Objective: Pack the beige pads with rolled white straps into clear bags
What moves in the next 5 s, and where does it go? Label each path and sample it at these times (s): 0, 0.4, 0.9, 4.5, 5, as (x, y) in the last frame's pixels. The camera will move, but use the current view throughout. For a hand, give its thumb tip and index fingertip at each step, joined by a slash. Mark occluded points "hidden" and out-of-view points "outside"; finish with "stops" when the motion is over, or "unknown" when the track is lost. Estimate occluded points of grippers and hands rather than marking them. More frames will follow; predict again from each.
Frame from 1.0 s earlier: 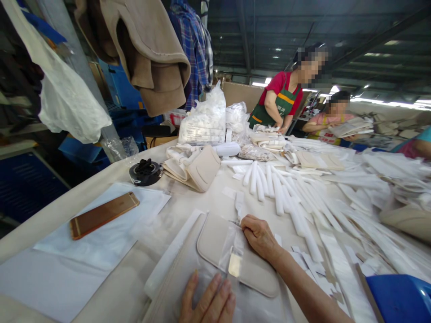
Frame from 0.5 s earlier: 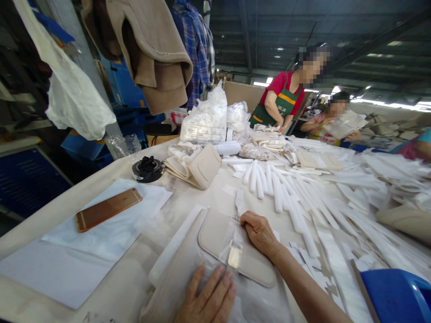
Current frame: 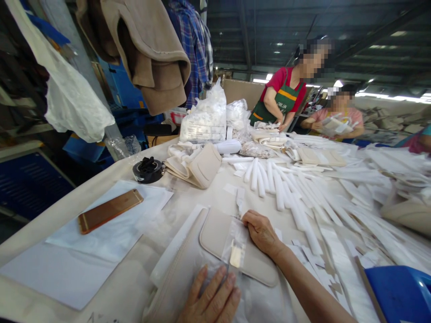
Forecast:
clear plastic bag: (221, 266) (221, 266) (221, 266) (209, 272) (209, 270)
left hand: (228, 306)/(238, 292) (230, 309)/(239, 295) (230, 312)/(239, 299) (170, 238)/(171, 240) (160, 233)/(163, 247)

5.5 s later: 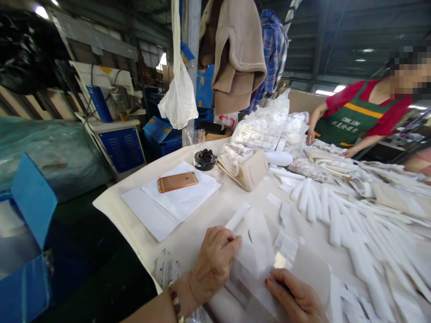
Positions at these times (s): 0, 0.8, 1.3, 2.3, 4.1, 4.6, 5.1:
clear plastic bag: (257, 260) (278, 287) (286, 300) (283, 287) (253, 281) stops
left hand: (231, 246)/(241, 246) (259, 275)/(262, 289) (270, 293)/(267, 308) outside unknown
right hand: (268, 281)/(270, 294) (301, 279)/(297, 279) (305, 279)/(301, 278) (282, 270)/(287, 278) (249, 258)/(251, 270) (246, 255)/(250, 267) (246, 254)/(248, 265)

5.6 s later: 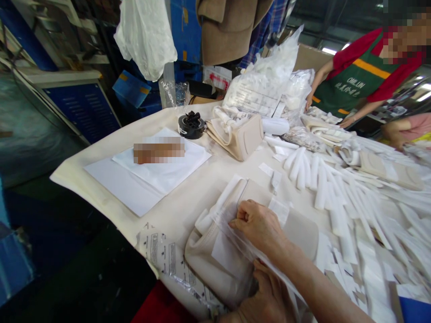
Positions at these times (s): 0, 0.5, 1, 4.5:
left hand: (290, 293)/(276, 274) (272, 295)/(277, 286) (257, 276)/(253, 248) (254, 271)/(251, 248)

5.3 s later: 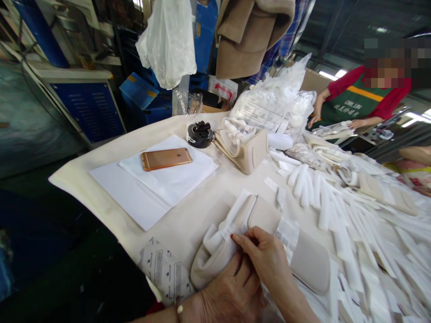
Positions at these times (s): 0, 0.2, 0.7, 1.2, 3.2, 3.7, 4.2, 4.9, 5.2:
clear plastic bag: (248, 258) (247, 260) (259, 273) (263, 283) hidden hidden (261, 271) (254, 264) (258, 272)
left hand: (268, 295)/(269, 274) (264, 297)/(273, 278) (266, 304)/(259, 278) (265, 304)/(260, 279) unknown
right hand: (236, 234)/(244, 249) (229, 230)/(242, 245) (244, 239)/(243, 245) (242, 239)/(249, 248) unknown

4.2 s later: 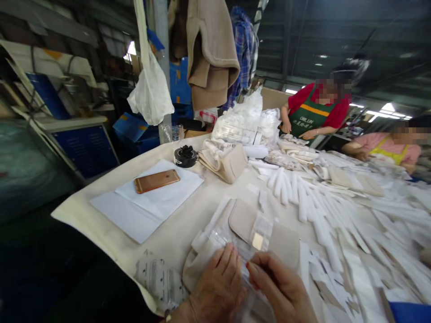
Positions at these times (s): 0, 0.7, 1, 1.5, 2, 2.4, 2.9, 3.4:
clear plastic bag: (242, 260) (236, 255) (239, 261) (243, 270) (245, 275) (242, 276) (259, 275) (259, 264)
left hand: (248, 285)/(244, 261) (247, 280)/(241, 262) (248, 287)/(241, 263) (247, 287)/(243, 260) (243, 289)/(241, 265) (210, 267)/(216, 258) (234, 266)/(243, 258) (276, 307)/(280, 297)

